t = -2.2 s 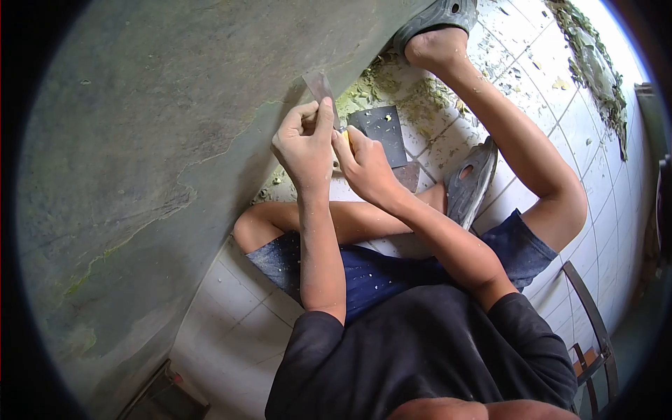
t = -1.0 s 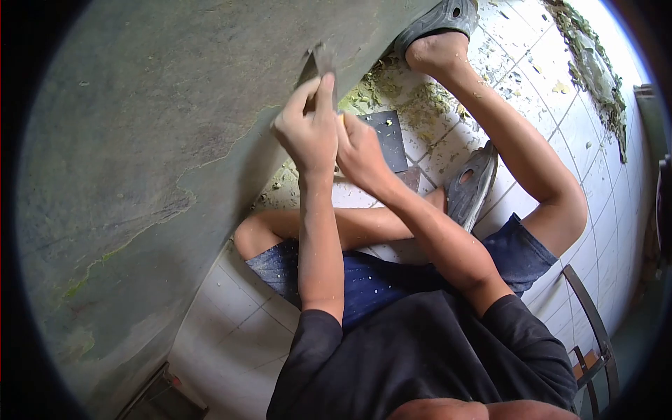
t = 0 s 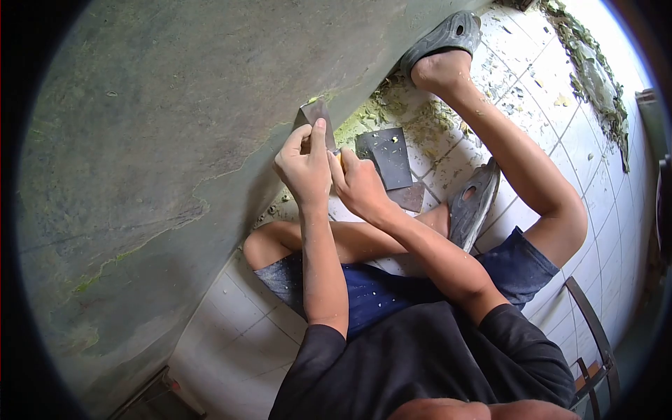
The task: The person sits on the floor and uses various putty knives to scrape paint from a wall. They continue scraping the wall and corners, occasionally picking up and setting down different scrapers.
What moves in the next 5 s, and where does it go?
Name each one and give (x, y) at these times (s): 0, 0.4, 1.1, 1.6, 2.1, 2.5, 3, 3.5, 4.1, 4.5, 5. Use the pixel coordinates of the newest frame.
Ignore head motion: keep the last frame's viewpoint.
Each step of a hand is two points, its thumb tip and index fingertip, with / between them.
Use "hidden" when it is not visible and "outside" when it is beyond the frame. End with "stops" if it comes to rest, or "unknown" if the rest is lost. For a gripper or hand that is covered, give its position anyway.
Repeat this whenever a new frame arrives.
yellow-handled putty knife: (331, 145) (335, 140) (333, 151) (336, 139) (324, 178) (338, 161) (341, 169) (314, 180) (313, 184) stops
dark sandpaper sheet: (385, 159) (385, 159) (385, 159) (385, 159) (385, 159) (385, 158) (382, 164) (326, 100) (301, 129) (318, 117) (312, 114)
left hand: (319, 124)/(316, 136) (323, 117)/(320, 128) (320, 124)/(321, 137) (321, 116)/(320, 132) (315, 144)/(321, 153) (338, 156)/(337, 159) (343, 165)/(338, 157) (310, 188)/(309, 179) (306, 198)/(307, 187) (307, 190)/(308, 186) (311, 191)/(310, 187)
right hand: (328, 159)/(341, 167) (332, 156)/(343, 168) (335, 163)/(348, 172) (334, 157)/(345, 165) (386, 174)/(412, 157) (390, 177)/(421, 153) (391, 177)/(411, 157) (313, 133)/(336, 97) (293, 153)/(320, 119) (298, 151)/(325, 118) (298, 148)/(324, 114)

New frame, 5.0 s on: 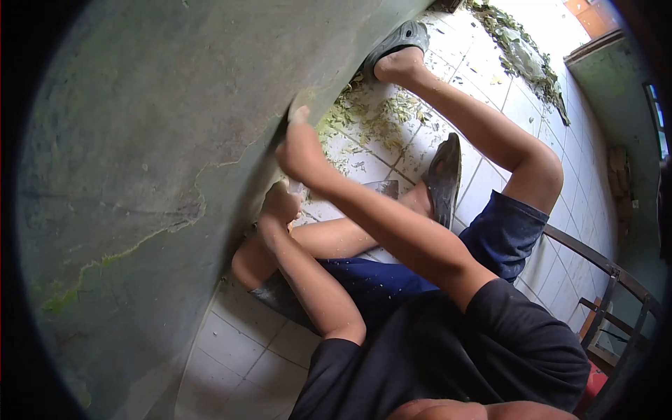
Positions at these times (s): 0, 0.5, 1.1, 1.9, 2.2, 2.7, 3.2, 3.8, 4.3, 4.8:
yellow-handled putty knife: (295, 193) (295, 194) (296, 190) (292, 194) (294, 214) (295, 190) (292, 190) (289, 214) (288, 198) (294, 192)
dark sandpaper sheet: (291, 117) (294, 106) (322, 89) (292, 113) (287, 112) (298, 97) (298, 108) (288, 133) (291, 117) (317, 94)
left hand: (294, 197)/(290, 195) (291, 194)/(292, 189) (291, 192)/(291, 193) (290, 192)/(285, 186) (293, 189)/(289, 189) (293, 192)/(291, 192) (291, 195)/(280, 184) (286, 197)/(281, 195) (285, 199)/(279, 196) (288, 193)/(288, 198)
right hand: (287, 143)/(306, 112) (298, 135)/(317, 99) (315, 116)/(334, 88) (292, 140)/(314, 105) (297, 132)/(318, 93) (304, 125)/(321, 87) (293, 141)/(310, 105) (297, 145)/(291, 124) (299, 137)/(311, 99) (323, 113)/(328, 80)

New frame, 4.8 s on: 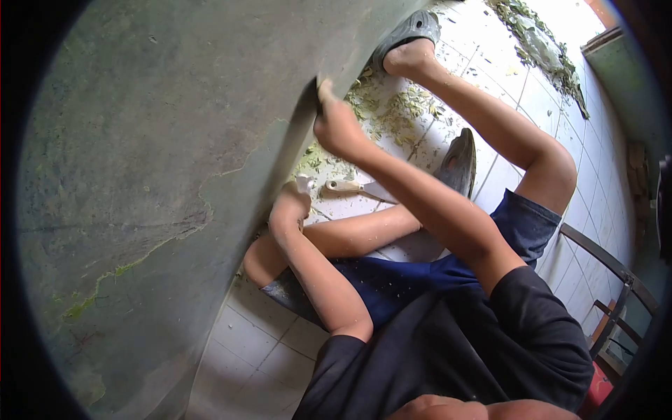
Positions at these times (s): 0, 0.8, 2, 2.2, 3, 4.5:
yellow-handled putty knife: (304, 191) (315, 180) (344, 158) (344, 162) (345, 138) (325, 119)
dark sandpaper sheet: (319, 96) (377, 115) (379, 128) stops
left hand: (299, 192)/(299, 196) (322, 170)/(322, 165) (315, 132)/(326, 143) (300, 132)/(317, 144) (325, 133)/(328, 130) (320, 123)/(329, 118)
right hand: (327, 114)/(331, 79) (385, 116)/(385, 99) (347, 163)/(344, 160) (349, 163)/(344, 164) (361, 148)/(351, 134) (346, 126)/(354, 129)

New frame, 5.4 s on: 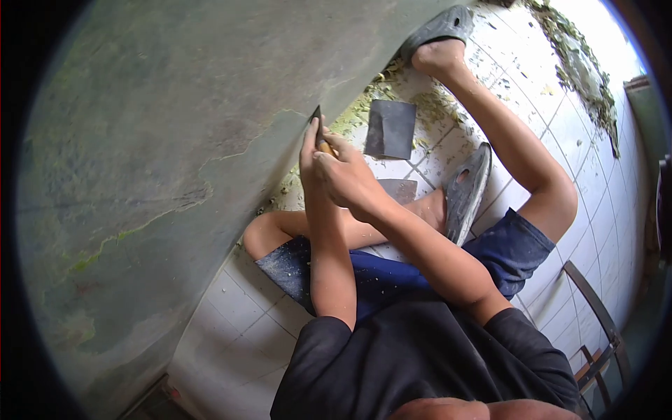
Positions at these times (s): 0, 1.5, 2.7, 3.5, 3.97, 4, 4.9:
left hand: (310, 127)/(321, 119) (311, 123)/(321, 121) (313, 123)/(324, 123) (312, 121)/(321, 119) (315, 117)/(325, 118) stops
right hand: (320, 154)/(319, 135) (327, 154)/(322, 147) (325, 149)/(325, 138) (327, 150)/(326, 138) (332, 148)/(328, 138) (331, 148)/(328, 139) (334, 145)/(332, 131)

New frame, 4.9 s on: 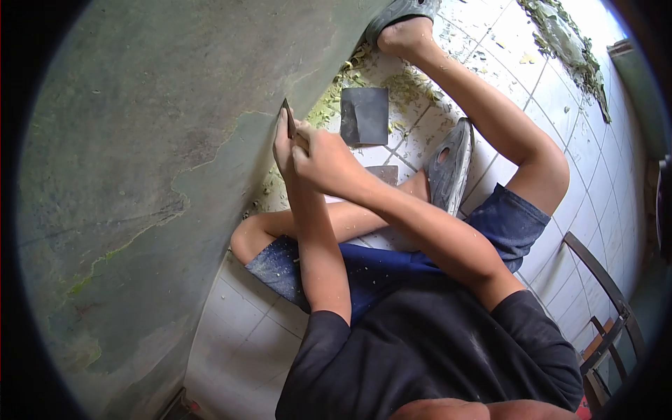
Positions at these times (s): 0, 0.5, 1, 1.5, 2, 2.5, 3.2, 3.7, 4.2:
yellow-handled putty knife: (293, 130) (294, 127) (298, 124) (300, 122) (300, 120) (294, 120) (302, 117) (302, 112) (305, 108)
left hand: (283, 111)/(294, 117) (285, 109)/(294, 115) (288, 113)/(299, 112) (292, 111)/(303, 109) (285, 104)/(296, 108) (284, 108)/(293, 110) (288, 98)/(296, 111) (293, 93)/(301, 106) (299, 90)/(308, 95)
right hand: (299, 142)/(298, 127) (298, 142)/(299, 138) (298, 136)/(298, 126) (300, 131)/(302, 123) (297, 132)/(301, 133) (297, 132)/(298, 128) (300, 125)/(303, 124) (303, 117)/(305, 113) (307, 118)/(310, 117)

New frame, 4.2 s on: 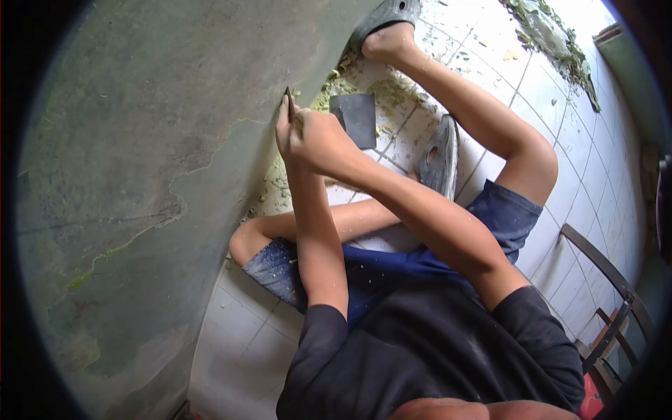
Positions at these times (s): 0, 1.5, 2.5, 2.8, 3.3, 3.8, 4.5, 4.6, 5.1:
yellow-handled putty knife: (294, 115) (284, 138) (285, 140) (278, 141) (284, 134) (285, 135) (283, 133) (285, 131) (287, 129)
left hand: (288, 99)/(296, 103) (277, 124)/(288, 127) (277, 135)/(288, 125) (279, 134)/(292, 126) (278, 121)/(292, 120) (278, 124)/(290, 126) (279, 133)/(289, 137) (287, 129)/(298, 133) (283, 115)/(294, 120)
right hand: (295, 123)/(298, 123) (291, 143)/(288, 127) (287, 143)/(289, 138) (282, 144)/(284, 142) (287, 139)/(286, 128) (288, 138)/(288, 128) (289, 139)/(292, 132) (289, 139)/(291, 127) (288, 134)/(292, 132)

